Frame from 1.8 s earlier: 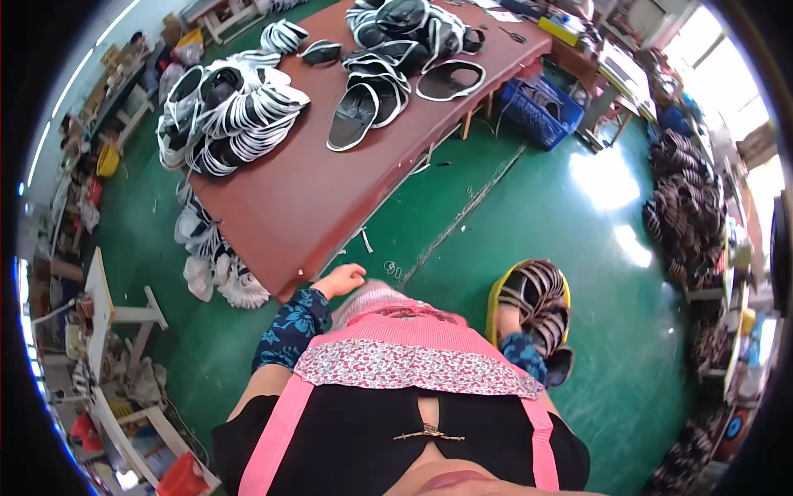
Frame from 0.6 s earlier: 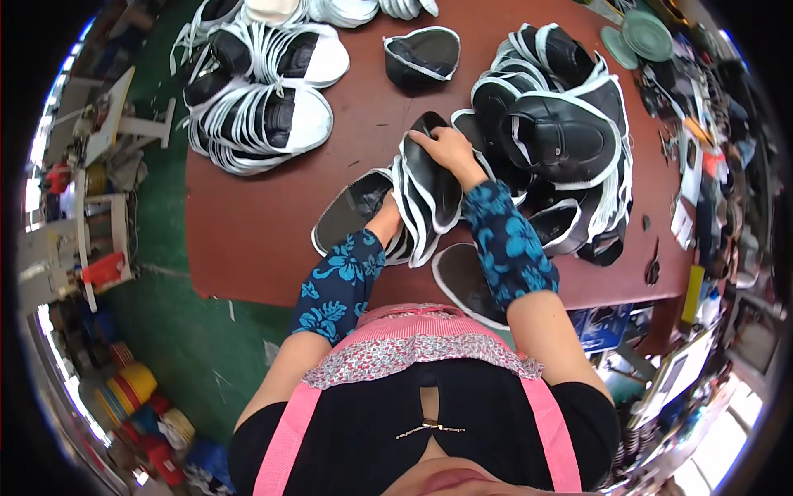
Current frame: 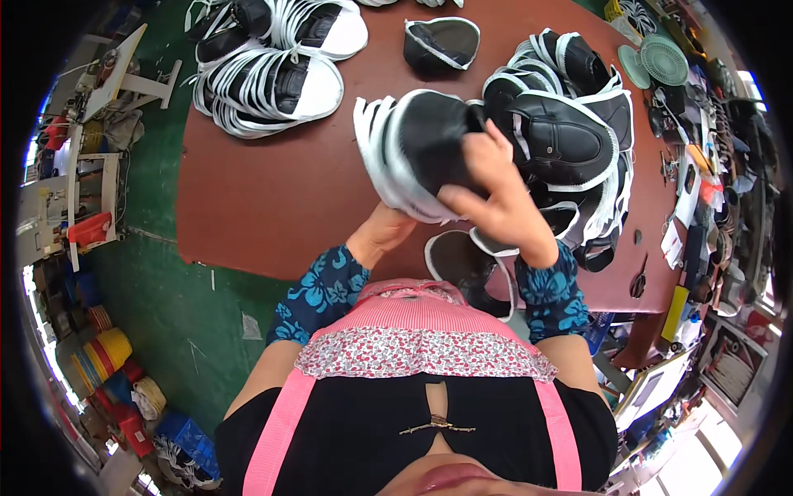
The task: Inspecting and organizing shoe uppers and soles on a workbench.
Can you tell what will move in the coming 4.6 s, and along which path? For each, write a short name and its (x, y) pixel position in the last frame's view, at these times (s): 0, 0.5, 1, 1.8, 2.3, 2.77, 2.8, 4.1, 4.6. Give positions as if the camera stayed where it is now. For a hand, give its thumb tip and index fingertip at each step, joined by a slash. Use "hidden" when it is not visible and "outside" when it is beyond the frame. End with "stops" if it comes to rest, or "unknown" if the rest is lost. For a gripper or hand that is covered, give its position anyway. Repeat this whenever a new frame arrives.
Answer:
stack of black shoe uppers: (419, 155) (372, 202) (388, 186) (396, 219) (393, 214) (385, 212) stops
small dark rubbing block: (638, 237) (638, 237) (638, 237) (645, 247) (407, 230) (420, 213) (416, 211) (399, 175) (357, 189)
left hand: (432, 206)/(436, 162) (364, 280)/(364, 264) (401, 235)/(389, 232) (376, 237)/(387, 246) (377, 223)/(383, 233) (380, 235)/(380, 232) (379, 237)/(379, 237) (390, 234)/(388, 253) (403, 247)/(392, 239)
right hand: (450, 196)/(444, 164) (394, 255)/(378, 243) (596, 277)/(604, 271) (644, 240)/(641, 237) (404, 224)/(414, 225) (412, 214)/(420, 220) (411, 212)/(419, 219) (399, 174)/(412, 176) (356, 192)/(371, 191)

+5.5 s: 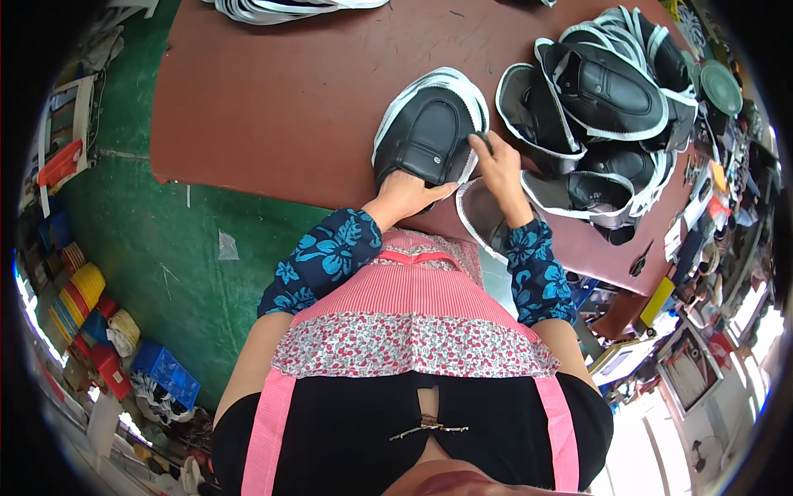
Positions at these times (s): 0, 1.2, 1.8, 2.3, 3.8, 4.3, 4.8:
stack of black shoe uppers: (431, 136) (450, 130) stops
small dark rubbing block: (483, 141) (477, 171) (481, 176) (488, 149) (468, 94) (489, 167) (489, 177)
black white-edged shoe upper: (430, 134) (324, 116) (322, 81) (322, 81) (322, 81) (322, 81) hidden
black white-edged shoe upper: hidden (427, 134) (343, 158) (225, 148) (213, 162) stops
black white-edged shoe upper: hidden hidden (426, 132) (426, 132) (426, 132) (414, 147) (322, 63)
left hand: (453, 191)/(436, 155) (343, 167)/(327, 146) (347, 208)/(347, 192) (258, 186)/(243, 190) (450, 189)/(451, 135) (399, 201)/(398, 194) (399, 157)/(392, 151)
right hand: (471, 136)/(476, 145) (462, 168)/(463, 168) (470, 170)/(470, 171) (477, 143)/(479, 144) (458, 91)/(473, 93) (485, 159)/(480, 164) (483, 168)/(478, 172)

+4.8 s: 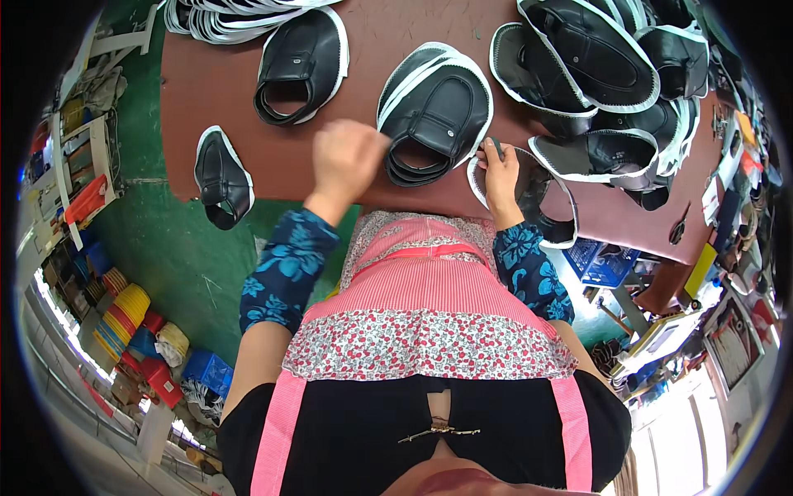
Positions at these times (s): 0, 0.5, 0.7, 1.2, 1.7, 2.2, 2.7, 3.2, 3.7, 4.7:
stack of black shoe uppers: (434, 114) (434, 114) (434, 114) (434, 114) (434, 114) (434, 114) (434, 114) (434, 114) (372, 96) (277, 80)
small dark rubbing block: (496, 149) (409, 79) (405, 100) (502, 127) (459, 76) (466, 83) (454, 73) (487, 122) (493, 130) hidden
black white-edged shoe upper: (439, 118) (426, 113) (424, 114) (284, 86) (290, 80) (290, 80) (290, 80) (290, 80) (290, 80) hidden
black white-edged shoe upper: hidden hidden hidden (430, 105) (430, 105) (420, 102) (423, 97) (426, 102) (353, 142) (218, 179)
black white-edged shoe upper: hidden hidden hidden hidden hidden hidden hidden hidden (426, 101) (299, 76)
left hand: (387, 143)/(378, 139) (441, 172)/(443, 161) (438, 174)/(439, 164) (282, 136)/(281, 129) (441, 170)/(444, 125) (430, 176)/(425, 166) (451, 152)/(438, 104) (431, 176)/(427, 160) (372, 186)/(367, 171) (240, 216)/(225, 208)
right hand: (488, 140)/(484, 144) (403, 91)/(412, 83) (398, 107)/(405, 95) (493, 119)/(499, 124) (448, 76)/(463, 71) (449, 79)/(465, 79) (442, 75)/(458, 71) (476, 115)/(484, 115) (483, 123)/(483, 128) (281, 155)/(278, 148)

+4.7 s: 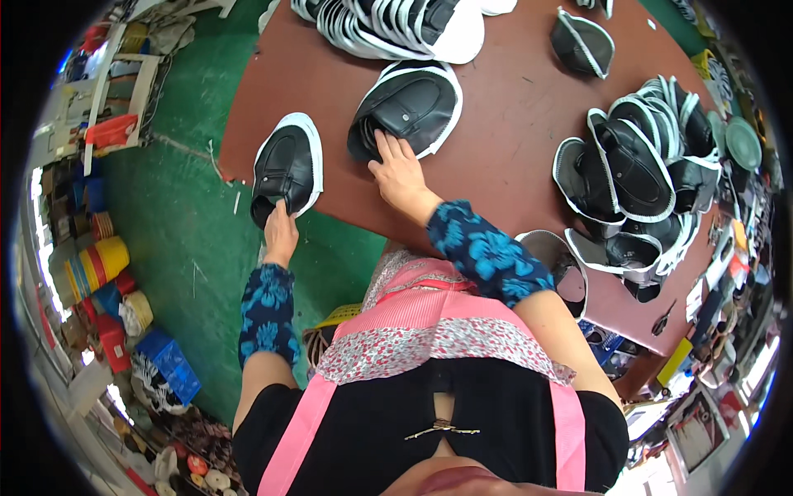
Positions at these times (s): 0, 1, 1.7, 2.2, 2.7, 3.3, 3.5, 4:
stack of black shoe uppers: (409, 109) (522, 92) (528, 75) stops
small dark rubbing block: hidden hidden (520, 234) (515, 260) (521, 260) (527, 260) (542, 282) hidden
black white-edged shoe upper: (286, 167) (362, 127) stops
black white-edged shoe upper: (409, 112) (511, 95) (520, 67) (520, 67) hidden hidden hidden hidden
black white-edged shoe upper: (582, 43) (611, 46) (580, 156) (485, 174) (539, 70) (591, 128) (591, 128) hidden
black white-edged shoe upper: (555, 267) (555, 267) (555, 267) (555, 267) (548, 268) (548, 217) (543, 213) (547, 78)
black white-edged shoe upper: (616, 250) (616, 250) (616, 250) (616, 250) (616, 250) (616, 250) (616, 250) (591, 274)
left hand: (294, 212)/(282, 198) (526, 146)/(521, 135) (551, 207)/(534, 193) (461, 231)/(462, 225) (532, 88)/(529, 76) (514, 258)/(514, 247) (518, 263)/(519, 250) (524, 89)/(531, 76)
right hand: (376, 174)/(377, 167) (568, 53)/(570, 53) (532, 216)/(521, 205) (507, 258)/(507, 259) (555, 311)/(558, 309) (539, 251)/(533, 246) (539, 280)/(541, 277) (569, 308)/(572, 300)

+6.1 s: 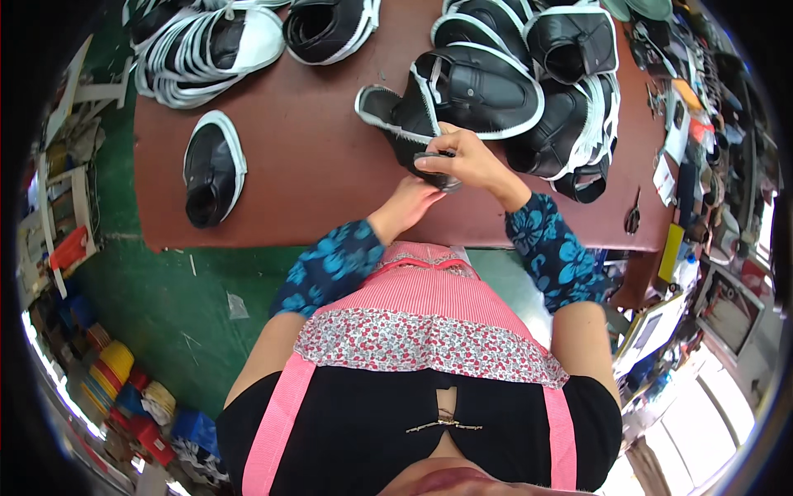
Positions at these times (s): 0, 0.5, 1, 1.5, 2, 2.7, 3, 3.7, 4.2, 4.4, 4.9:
small dark rubbing block: (434, 156) (397, 228) (421, 189) (406, 206) (393, 223) (327, 186) (329, 184) (335, 178) (339, 175) (357, 171) (411, 162)
black white-edged shoe upper: (406, 124) (339, 176) (346, 199) (291, 233) (286, 246) (341, 196) (334, 192) (334, 192) (334, 192) (334, 192) (341, 189)
black white-edged shoe upper: (382, 112) (284, 195) (298, 190) (317, 204) (348, 187) (325, 140) stops
left hand: (434, 192)/(441, 177) (377, 234)/(363, 219) (370, 249)/(366, 239) (309, 271)/(308, 267) (312, 266)/(299, 268) (380, 242)/(360, 220) (385, 234)/(365, 197) (383, 230)/(365, 195) (381, 230)/(362, 195) (382, 231)/(364, 195) (343, 236)/(334, 237)
right hand: (417, 169)/(426, 163) (398, 218)/(396, 225) (415, 181)/(412, 188) (342, 185)/(337, 191) (392, 205)/(389, 207) (322, 194)/(326, 183) (331, 193)/(331, 183) (323, 160)/(327, 154) (334, 172)/(336, 162) (331, 162)/(333, 153) (398, 157)/(403, 161)

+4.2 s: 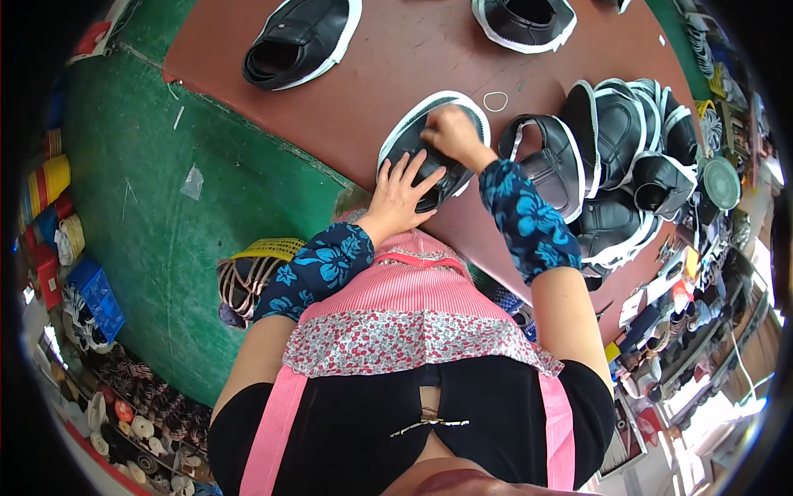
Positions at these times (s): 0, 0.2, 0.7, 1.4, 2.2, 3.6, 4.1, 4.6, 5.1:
small dark rubbing block: (429, 134) (449, 144) (500, 174) (471, 192) (513, 210) (509, 172) (563, 193) (539, 206) (499, 218)
black white-edged shoe upper: (431, 149) (431, 149) (436, 152) (317, 29) stops
black white-edged shoe upper: (456, 100) (456, 100) (456, 100) (424, 129) outside (524, 36) (524, 36) hidden hidden
black white-edged shoe upper: (545, 164) (545, 164) (545, 164) (545, 164) (496, 190) (481, 151) (491, 154) (559, 30) (553, 41)
black white-edged shoe upper: (581, 130) (581, 130) (581, 130) (581, 130) (581, 130) (581, 130) (578, 150) (517, 153) (495, 167)
left hand: (433, 209)/(446, 170) (433, 210)/(447, 171) (411, 194)/(402, 189) (381, 181)/(383, 175) (505, 29)/(499, 11) (470, 186)/(483, 166) (464, 211)/(468, 198) (547, 72)/(552, 65) (513, 187)/(522, 170)
right hand: (427, 129)/(435, 122) (432, 119)/(439, 113) (495, 163)/(493, 168) (476, 181)/(470, 184) (505, 197)/(512, 207) (508, 169)/(514, 176) (559, 187)/(568, 192) (547, 200)/(545, 198) (506, 210)/(499, 212)

